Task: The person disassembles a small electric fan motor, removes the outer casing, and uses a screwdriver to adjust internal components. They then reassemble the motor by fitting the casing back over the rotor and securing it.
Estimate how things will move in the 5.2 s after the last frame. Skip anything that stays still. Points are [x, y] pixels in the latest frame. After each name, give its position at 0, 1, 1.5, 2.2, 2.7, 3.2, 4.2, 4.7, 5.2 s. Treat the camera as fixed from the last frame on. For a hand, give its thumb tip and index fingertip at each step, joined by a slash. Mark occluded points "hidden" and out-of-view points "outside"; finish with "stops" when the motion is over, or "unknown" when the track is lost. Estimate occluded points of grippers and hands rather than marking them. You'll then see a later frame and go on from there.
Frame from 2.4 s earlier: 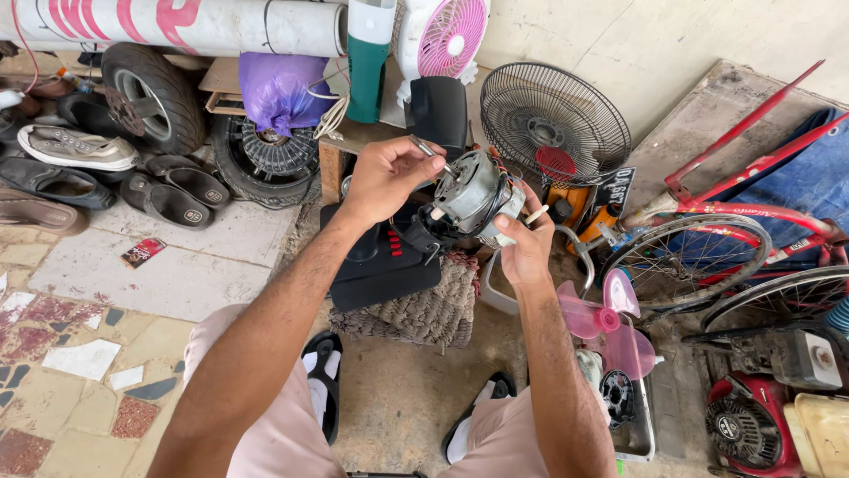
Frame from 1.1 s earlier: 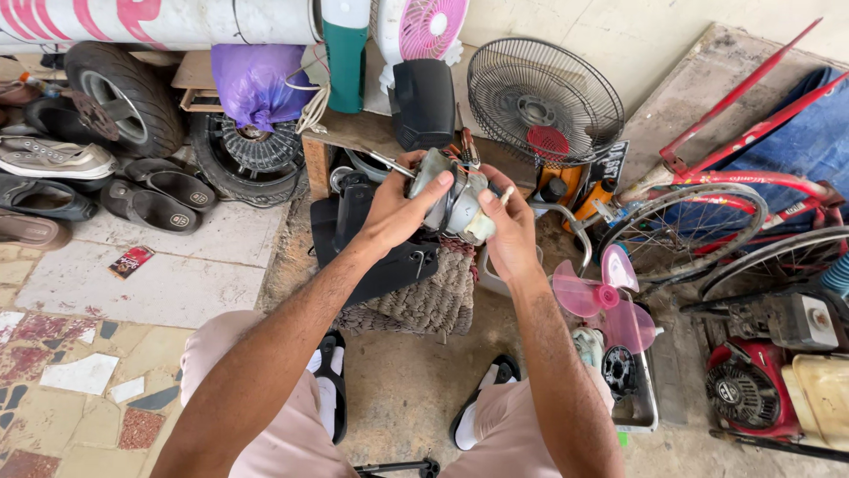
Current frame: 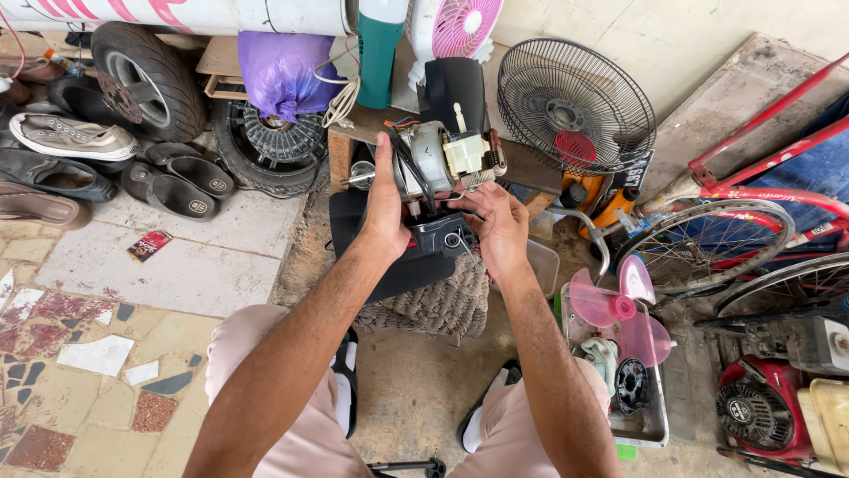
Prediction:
grey metal fan motor: [432, 162] [429, 159] [427, 165] [416, 149] [406, 147] [417, 145] [391, 133] [357, 126] [331, 110]
small black fan neck bracket: [442, 236] [437, 230] [436, 233] [451, 215] [437, 208] [432, 204] [429, 204] [407, 199] [383, 176]
left hand: [378, 136]/[432, 151] [378, 144]/[431, 148] [377, 147]/[414, 146] [351, 140]/[398, 121] [330, 138]/[384, 113] [399, 150]/[419, 138] [354, 127]/[387, 117] [326, 118]/[360, 114] [295, 104]/[330, 104]
right hand: [490, 182]/[473, 186] [430, 208]/[441, 201] [426, 205]/[439, 202] [428, 197]/[442, 192] [412, 219]/[411, 199] [424, 212]/[426, 188] [440, 211]/[441, 206] [435, 204]/[443, 183] [478, 140]/[490, 137]

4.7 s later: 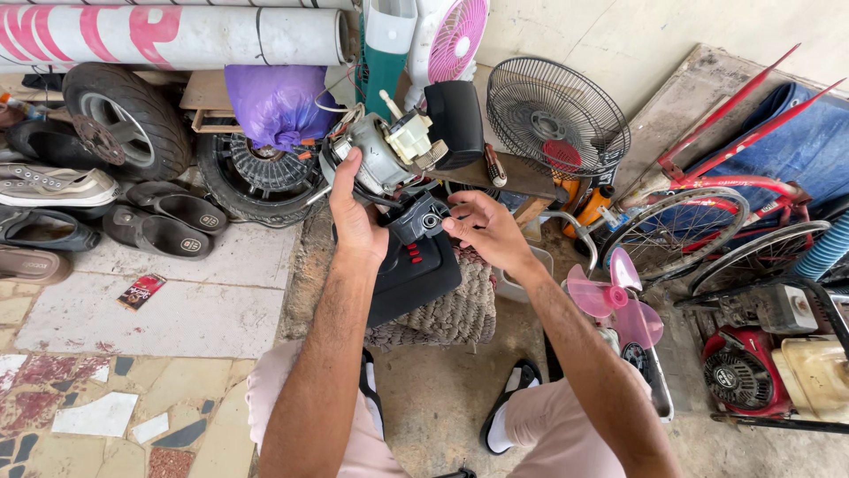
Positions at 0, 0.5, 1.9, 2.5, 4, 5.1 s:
grey metal fan motor: [375, 157] [350, 144] [354, 147] [366, 157] [411, 194] [415, 191]
black plastic motor casing: [454, 122] [454, 122] [459, 127] [499, 147] [489, 197] [487, 198]
small black fan neck bracket: [419, 219] [404, 202] [396, 210] [400, 222] [421, 260] [433, 259]
left hand: [351, 153]/[373, 145] [320, 142]/[344, 137] [327, 139]/[347, 143] [339, 145]/[356, 147] [425, 190]/[401, 165] [421, 174]/[422, 163]
right hand: [448, 222]/[449, 201] [474, 157]/[480, 152] [456, 153]/[495, 143] [534, 186]/[532, 146] [513, 253]/[525, 161] [503, 255]/[531, 157]

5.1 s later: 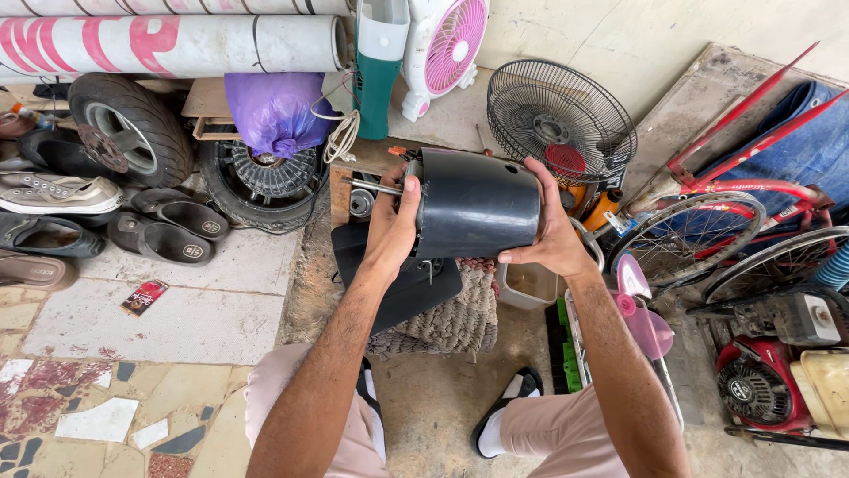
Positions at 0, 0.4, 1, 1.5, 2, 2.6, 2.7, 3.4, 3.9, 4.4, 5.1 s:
grey metal fan motor: [409, 197] [435, 201] [493, 215] [534, 222] [559, 237] [501, 234] [486, 231] [453, 230] [482, 237] [525, 245] [522, 247]
black plastic motor casing: [478, 204] [500, 212] [532, 220] [561, 233] [581, 245] [564, 248] [557, 249] [539, 251] [548, 251] [555, 253] [544, 254]
small black fan neck bracket: [427, 266] hidden hidden hidden hidden [514, 170] [502, 168] [473, 167] [500, 172] hidden hidden
left hand: [414, 179]/[417, 168] [448, 217]/[437, 163] [516, 276]/[492, 169] [561, 277]/[526, 175] [574, 293]/[569, 194] [504, 219]/[524, 204] [501, 209]/[512, 203] [461, 205]/[481, 202] [486, 203]/[488, 196] [532, 227]/[518, 209] [509, 212]/[503, 205]
right hand: [499, 262]/[528, 161] [514, 270]/[547, 171] [514, 273]/[554, 184] [538, 287]/[570, 205] [556, 299]/[590, 218] [553, 298]/[620, 219] [548, 296]/[621, 224] [541, 285]/[618, 243] [536, 287]/[615, 226] [533, 302]/[587, 221] [521, 305]/[564, 215]

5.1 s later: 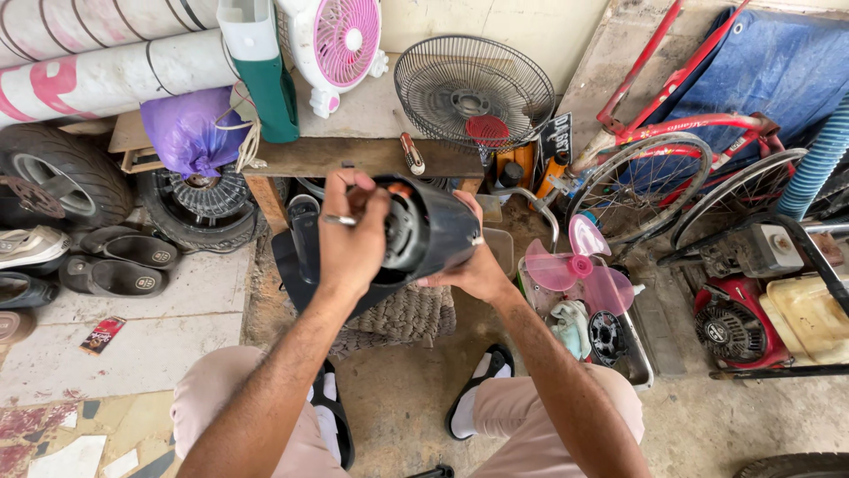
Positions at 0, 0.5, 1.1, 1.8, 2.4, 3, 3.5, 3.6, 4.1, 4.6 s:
grey metal fan motor: [398, 228] [428, 235] [414, 246] [406, 238] [379, 213] [317, 229] [323, 270] [332, 272] [339, 275] [345, 224]
black plastic motor casing: [440, 232] [453, 240] [445, 244] [444, 234] [442, 218] [422, 221] [447, 234] [460, 229] [451, 243] [457, 229]
small black fan neck bracket: hidden [372, 189] [362, 191] hidden hidden hidden [386, 258] [395, 258] [405, 282] hidden
left hand: [379, 195]/[368, 189] [445, 265]/[425, 194] [438, 277]/[429, 208] [419, 281]/[394, 192] [377, 249]/[326, 164] [257, 234]/[278, 132] [264, 265]/[287, 170] [271, 275]/[327, 193] [292, 283]/[323, 190] [314, 232]/[295, 152]
right hand: [424, 287]/[456, 190] [429, 294]/[425, 249] [426, 298]/[420, 261] [424, 295]/[423, 241] [427, 275]/[424, 233] [431, 277]/[430, 229] [469, 274]/[463, 233] [478, 268]/[470, 236] [483, 290]/[466, 237] [481, 284]/[463, 241]

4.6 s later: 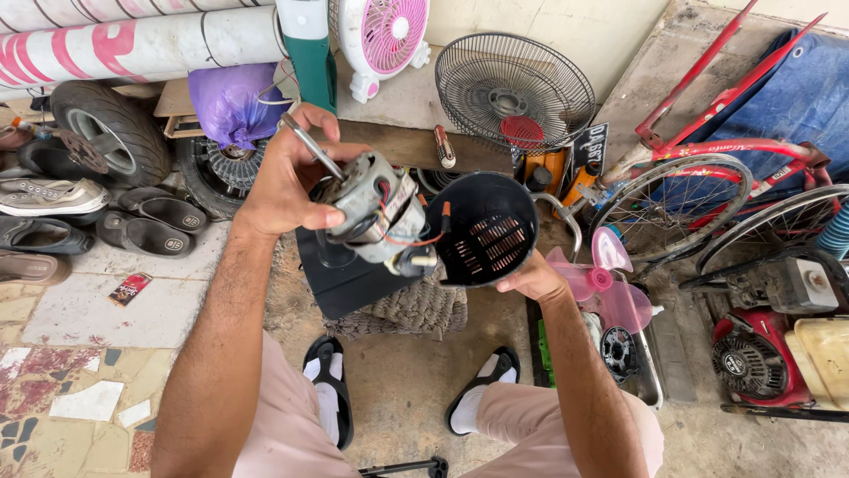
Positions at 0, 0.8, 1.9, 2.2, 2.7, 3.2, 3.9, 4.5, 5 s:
grey metal fan motor: [375, 208] [399, 157] [444, 182] [448, 185] [455, 193] [448, 185] [397, 182] [362, 168] [368, 166]
black plastic motor casing: [483, 228] [494, 201] [488, 212] [491, 213] [497, 215] [495, 209] [462, 201] [434, 185] [431, 187]
left hand: [344, 213]/[335, 133] [382, 169]/[323, 112] [452, 203]/[403, 151] [461, 214]/[413, 161] [464, 228]/[418, 173] [462, 217]/[418, 167] [402, 215]/[382, 167] [367, 193]/[349, 151] [379, 195]/[354, 160]
right hand: [501, 286]/[487, 241] [498, 264]/[499, 218] [478, 265]/[485, 210] [477, 265]/[489, 205] [481, 270]/[486, 217] [483, 268]/[519, 187] [460, 261]/[526, 180] [436, 249]/[495, 158] [427, 250]/[485, 159]

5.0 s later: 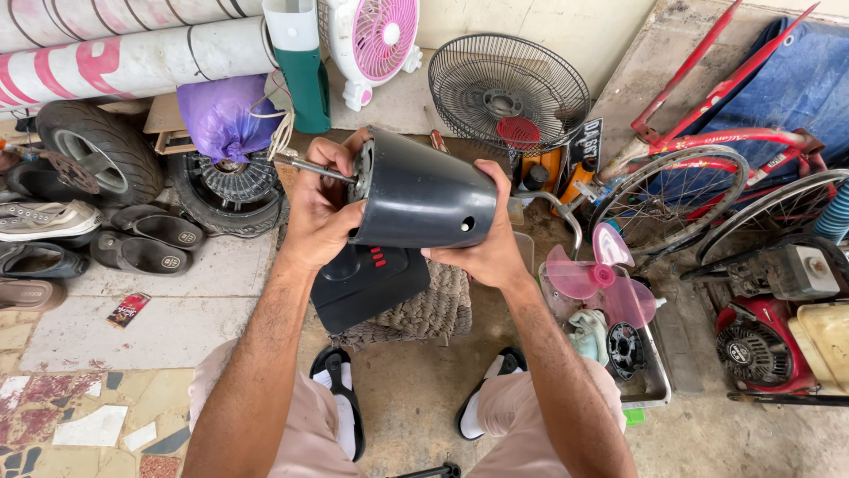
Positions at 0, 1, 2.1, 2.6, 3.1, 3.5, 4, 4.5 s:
grey metal fan motor: [361, 177] [383, 175] [394, 164] [401, 138] [394, 121] [386, 117] [378, 111] [376, 114]
black plastic motor casing: [424, 193] [428, 196] [401, 173] [405, 137] [398, 120] [389, 116] [378, 119] [377, 121]
left hand: [374, 205]/[347, 171] [394, 207]/[364, 167] [392, 216]/[352, 121] [395, 181]/[366, 106] [396, 162]/[366, 98] [393, 153]/[357, 95] [357, 161]/[323, 117] [360, 159]/[335, 149]
right hand: [425, 257]/[478, 162] [414, 260]/[460, 171] [410, 230]/[413, 185] [403, 194]/[409, 156] [397, 177]/[399, 144] [397, 168]/[405, 127] [417, 105]/[416, 68] [384, 121]/[392, 109]

